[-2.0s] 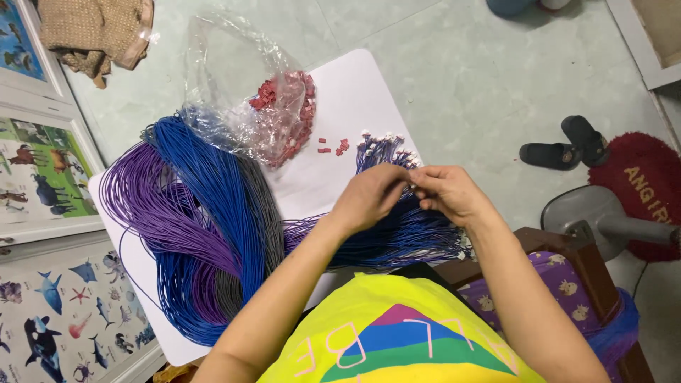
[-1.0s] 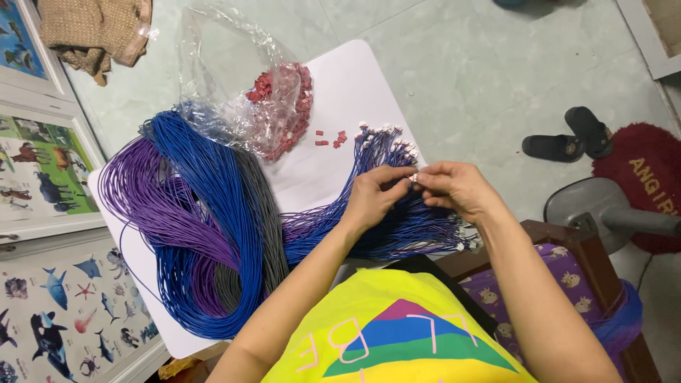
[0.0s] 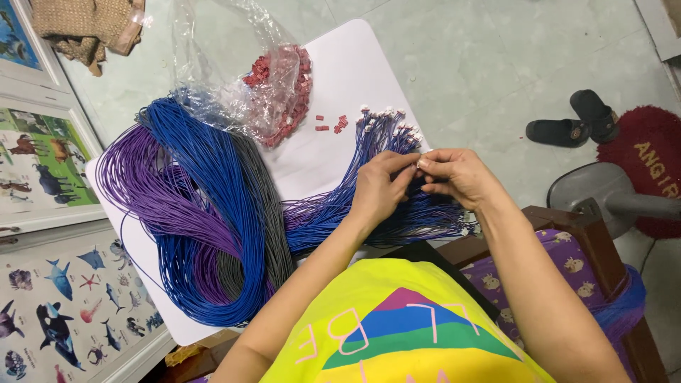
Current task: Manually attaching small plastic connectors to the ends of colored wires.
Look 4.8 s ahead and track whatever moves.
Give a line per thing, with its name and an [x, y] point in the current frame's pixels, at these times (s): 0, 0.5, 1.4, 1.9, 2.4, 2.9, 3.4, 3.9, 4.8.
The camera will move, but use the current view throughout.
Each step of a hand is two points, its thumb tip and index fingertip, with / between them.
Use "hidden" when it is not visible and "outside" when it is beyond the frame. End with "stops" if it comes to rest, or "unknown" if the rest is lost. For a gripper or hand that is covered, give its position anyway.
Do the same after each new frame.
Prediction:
blue wire with white connector: [417, 164] [408, 149] hidden hidden hidden hidden hidden hidden hidden
blue wire with white connector: hidden hidden hidden [422, 150] [421, 162] [427, 163] [427, 165] [423, 166] [420, 165]
left hand: [414, 168]/[417, 157] [405, 155]/[407, 135] [322, 121]/[319, 115] [357, 129]/[356, 124] [415, 169]/[413, 159] [417, 159]/[414, 154] [420, 167]/[418, 161] [415, 169]/[416, 159] [414, 168]/[416, 154]
right hand: [423, 161]/[418, 164] [428, 149]/[423, 152] [425, 160]/[431, 156] [420, 157]/[429, 153] [430, 163]/[429, 159] [436, 164]/[429, 157] [434, 164]/[429, 158] [428, 167]/[422, 167] [427, 165]/[421, 167]

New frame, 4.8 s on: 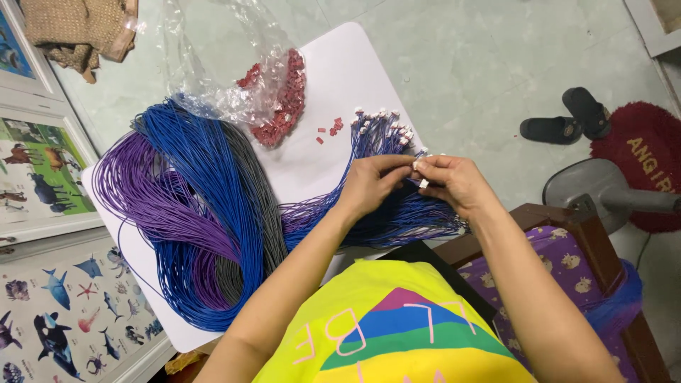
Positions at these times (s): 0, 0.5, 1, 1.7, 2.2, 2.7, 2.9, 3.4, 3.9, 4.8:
blue wire with white connector: hidden [417, 158] [417, 159] [413, 160] [414, 162] [391, 133] hidden hidden hidden hidden
blue wire with white connector: hidden hidden hidden hidden hidden hidden [425, 157] [420, 155] [409, 165] [417, 167]
left hand: [409, 168]/[411, 154] [330, 124]/[330, 118] [333, 125]/[334, 123] [405, 163]/[408, 153] [409, 171]/[409, 157] [387, 141]/[383, 130] [311, 129]/[312, 125] [317, 143]/[317, 142] [399, 167]/[401, 160] [410, 172]/[412, 163]
right hand: [422, 165]/[416, 167] [423, 162]/[416, 156] [422, 160]/[417, 154] [419, 163]/[415, 158] [421, 164]/[419, 171] [424, 155]/[434, 152] [428, 156]/[435, 153] [422, 160]/[433, 159] [415, 164]/[410, 168] [424, 168]/[418, 172]

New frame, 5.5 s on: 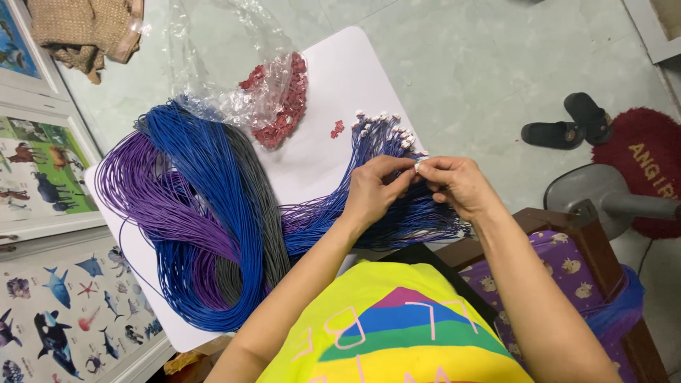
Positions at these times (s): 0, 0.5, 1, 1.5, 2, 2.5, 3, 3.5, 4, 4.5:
blue wire with white connector: [417, 166] [416, 163] [403, 140] hidden hidden hidden hidden hidden hidden hidden
blue wire with white connector: hidden hidden hidden hidden [411, 166] [401, 162] [388, 158] [404, 169] stops
left hand: [411, 172]/[414, 162] [412, 172]/[413, 160] [406, 150]/[401, 134] [401, 155]/[396, 123] [344, 129]/[338, 121] [319, 129]/[322, 127] [382, 163]/[386, 154] [397, 174]/[400, 164] [400, 177]/[398, 170] [403, 170]/[401, 167]
right hand: [421, 167]/[417, 171] [421, 165]/[415, 170] [438, 157]/[440, 155] [423, 170]/[426, 163] [410, 173]/[406, 160] [405, 165]/[401, 163] [392, 160]/[389, 161] [410, 170]/[405, 174] [409, 170]/[404, 174] [405, 168]/[401, 170]

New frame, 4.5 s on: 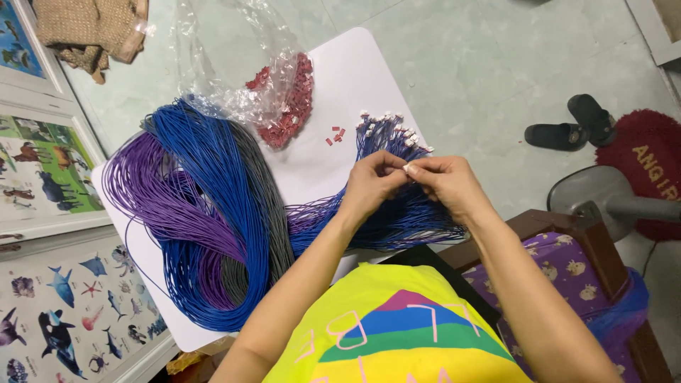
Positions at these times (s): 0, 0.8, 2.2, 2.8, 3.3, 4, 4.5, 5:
left hand: [408, 171]/[406, 168] [334, 127]/[329, 125] [408, 174]/[406, 166] [408, 174]/[408, 169] [395, 155]/[394, 148] [340, 131]/[334, 132] [409, 160]/[411, 149] [422, 171]/[424, 162]
right hand: [410, 169]/[405, 171] [416, 175]/[423, 169] [420, 170]/[419, 158] [417, 167]/[413, 173] [430, 162]/[439, 155] [417, 169]/[421, 163] [419, 163]/[417, 162] [430, 166]/[432, 150]

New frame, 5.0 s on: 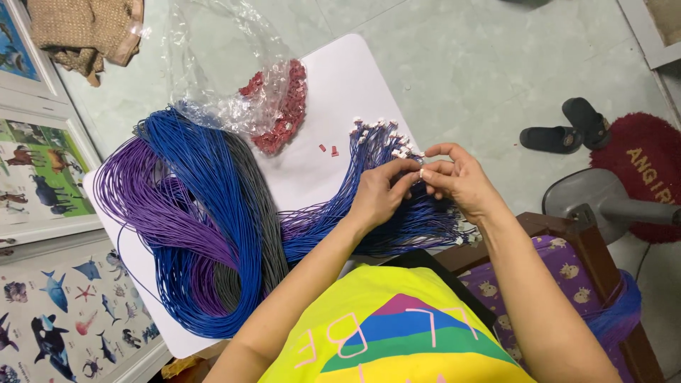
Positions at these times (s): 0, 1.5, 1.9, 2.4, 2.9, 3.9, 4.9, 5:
blue wire with white connector: [421, 172] [387, 150] hidden hidden hidden hidden hidden hidden
blue wire with white connector: hidden hidden [420, 163] [405, 160] [410, 165] [417, 173] hidden hidden
left hand: [416, 176]/[418, 167] [389, 155]/[378, 142] [378, 153]/[374, 147] [337, 153]/[335, 150] [409, 172]/[408, 159] [411, 179]/[412, 165] [337, 144]/[335, 140] [335, 152]/[333, 144]
right hand: [425, 171]/[427, 155] [413, 156]/[421, 152] [414, 167]/[428, 161] [406, 168]/[405, 164] [416, 167]/[412, 167] [421, 173]/[414, 178] [429, 170]/[429, 163] [428, 168]/[427, 161]

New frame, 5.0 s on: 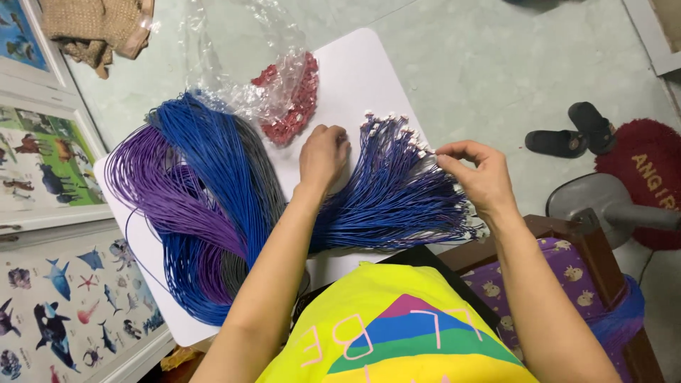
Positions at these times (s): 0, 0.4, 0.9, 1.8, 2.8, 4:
left hand: [346, 143]/[344, 136] [343, 142]/[337, 138] [346, 133]/[339, 133] [428, 165]/[431, 154] [425, 169]/[430, 156] [408, 159]/[406, 156]
right hand: [439, 161]/[438, 154] [450, 159]/[443, 156] [446, 156]/[440, 156] [441, 163]/[434, 163] [440, 165]/[432, 167] [433, 166]/[427, 163]

